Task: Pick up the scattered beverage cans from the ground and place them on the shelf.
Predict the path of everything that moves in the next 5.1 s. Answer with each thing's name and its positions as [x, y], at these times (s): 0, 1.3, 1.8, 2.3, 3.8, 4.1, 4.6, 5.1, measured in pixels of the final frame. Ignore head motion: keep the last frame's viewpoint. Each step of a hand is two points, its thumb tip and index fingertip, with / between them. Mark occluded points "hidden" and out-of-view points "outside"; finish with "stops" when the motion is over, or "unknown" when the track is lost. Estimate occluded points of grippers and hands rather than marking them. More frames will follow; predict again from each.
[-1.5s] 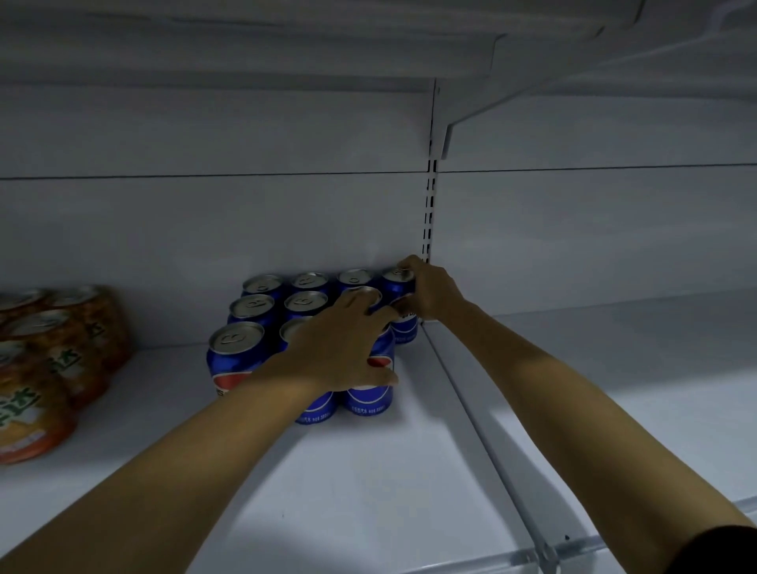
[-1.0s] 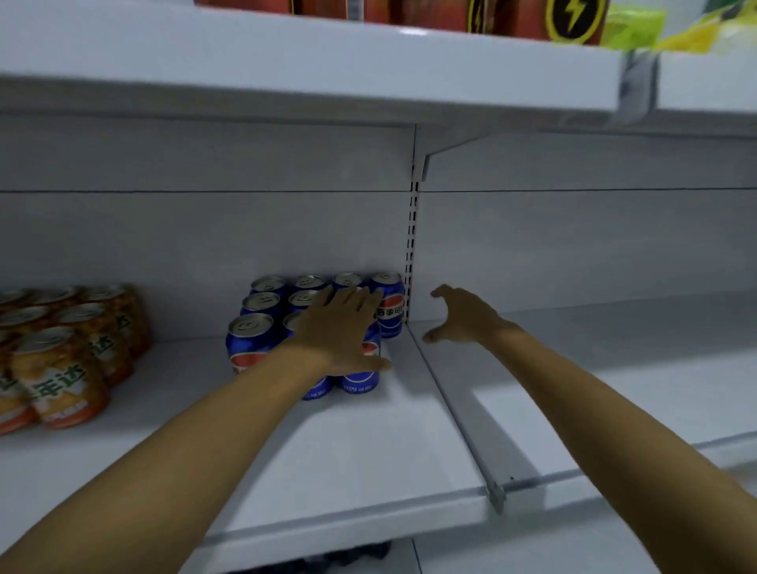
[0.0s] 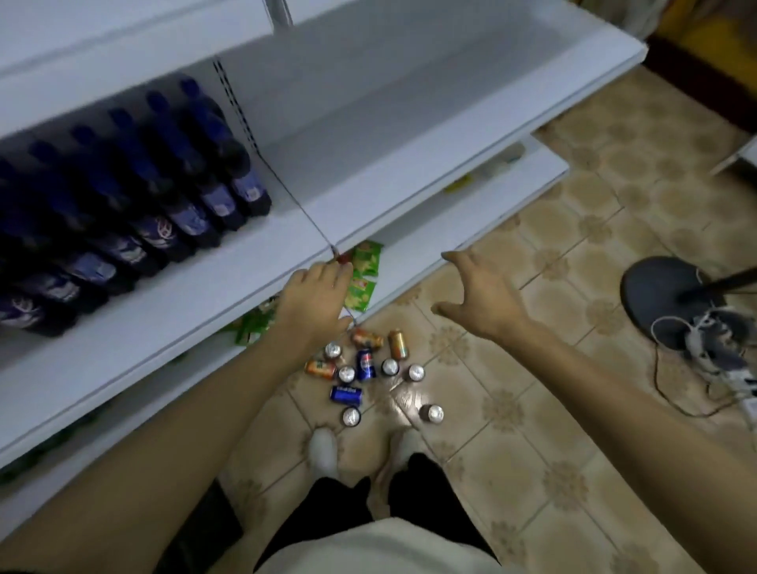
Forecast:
blue Pepsi can: [345, 395] [348, 398] [358, 371] [344, 316] hidden hidden hidden outside
left hand: [345, 331]/[339, 276] [335, 389]/[335, 391] [336, 360]/[339, 360] [308, 301]/[309, 293] unknown
right hand: [432, 305]/[445, 250] [352, 398]/[359, 391] [371, 367]/[375, 361] [371, 330]/[373, 307] unknown

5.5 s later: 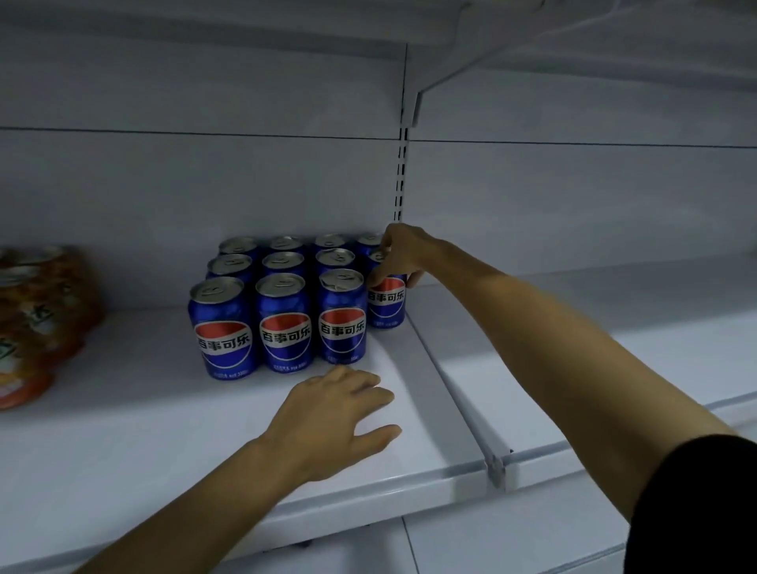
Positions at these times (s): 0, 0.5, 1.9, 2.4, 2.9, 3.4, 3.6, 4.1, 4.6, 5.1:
blue Pepsi can: [387, 292] [383, 293] hidden hidden hidden hidden hidden hidden hidden [379, 271]
left hand: [395, 428]/[398, 385] [394, 428]/[399, 386] outside outside outside outside outside outside outside outside
right hand: [369, 287]/[383, 254] [369, 285]/[380, 259] outside outside outside outside outside outside outside outside

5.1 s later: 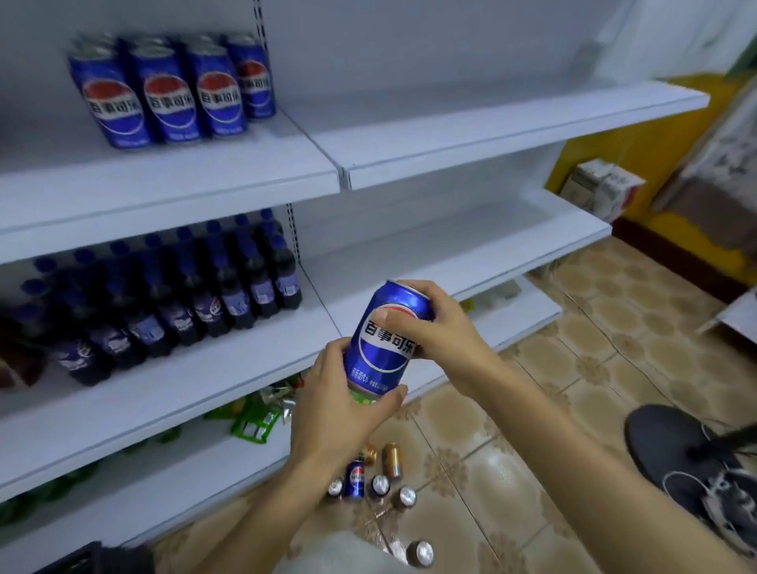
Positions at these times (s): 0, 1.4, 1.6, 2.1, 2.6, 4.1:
blue Pepsi can: [387, 340] outside [271, 41] [265, 89] [263, 90] hidden
left hand: [412, 394]/[369, 343] [220, 23]/[250, 41] [243, 93]/[213, 15] [222, 104]/[220, 37] [226, 102]/[220, 38] [315, 456]/[314, 427]
right hand: [374, 320]/[389, 289] [227, 29]/outside [260, 68]/[286, 19] [258, 111]/[276, 75] [257, 115]/[276, 76] [383, 432]/[398, 394]

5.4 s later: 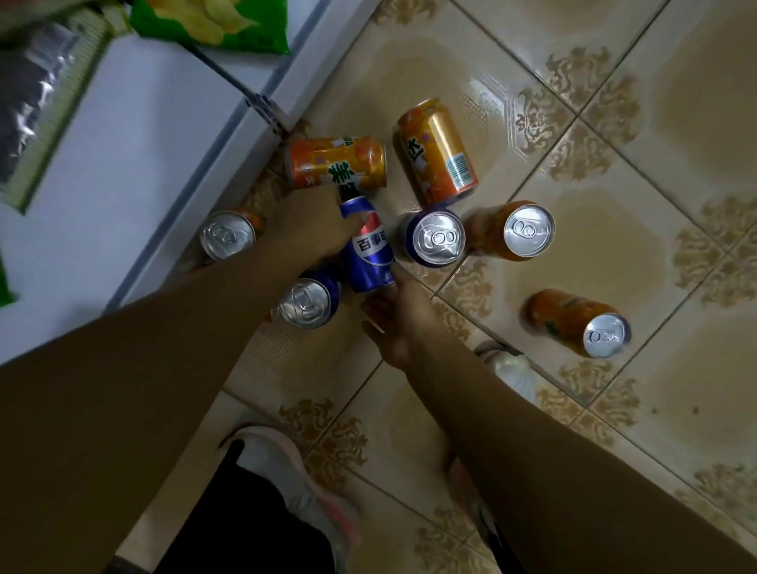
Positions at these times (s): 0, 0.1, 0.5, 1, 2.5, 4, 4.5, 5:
blue Pepsi can: [367, 245] [371, 252] [403, 297] hidden hidden hidden hidden hidden
left hand: [366, 212]/[340, 209] [373, 213]/[348, 207] [429, 209]/[346, 196] unknown
right hand: [382, 265]/[365, 276] [384, 273]/[372, 284] [436, 333]/[415, 355] unknown

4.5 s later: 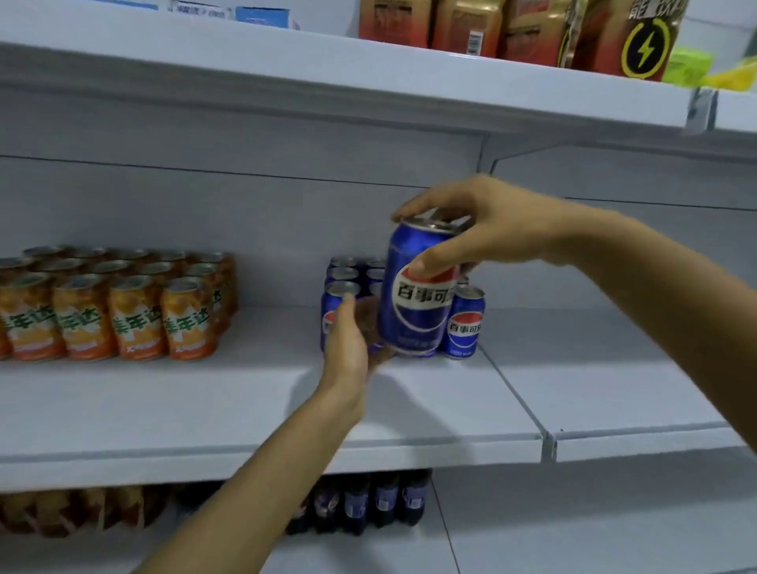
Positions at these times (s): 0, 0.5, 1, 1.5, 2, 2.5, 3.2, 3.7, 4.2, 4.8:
blue Pepsi can: [418, 288] [531, 273] [482, 296] [476, 288] stops
left hand: [361, 297]/[387, 300] [484, 328]/[472, 290] [485, 325]/[481, 280] [487, 325]/[479, 266] [487, 323]/[478, 276] [519, 326]/[500, 262] outside outside outside outside
right hand: [413, 264]/[393, 219] [523, 259]/[520, 227] [477, 287]/[478, 266] [469, 288]/[485, 264] [468, 289]/[485, 269] [525, 321]/[539, 278] outside outside outside outside

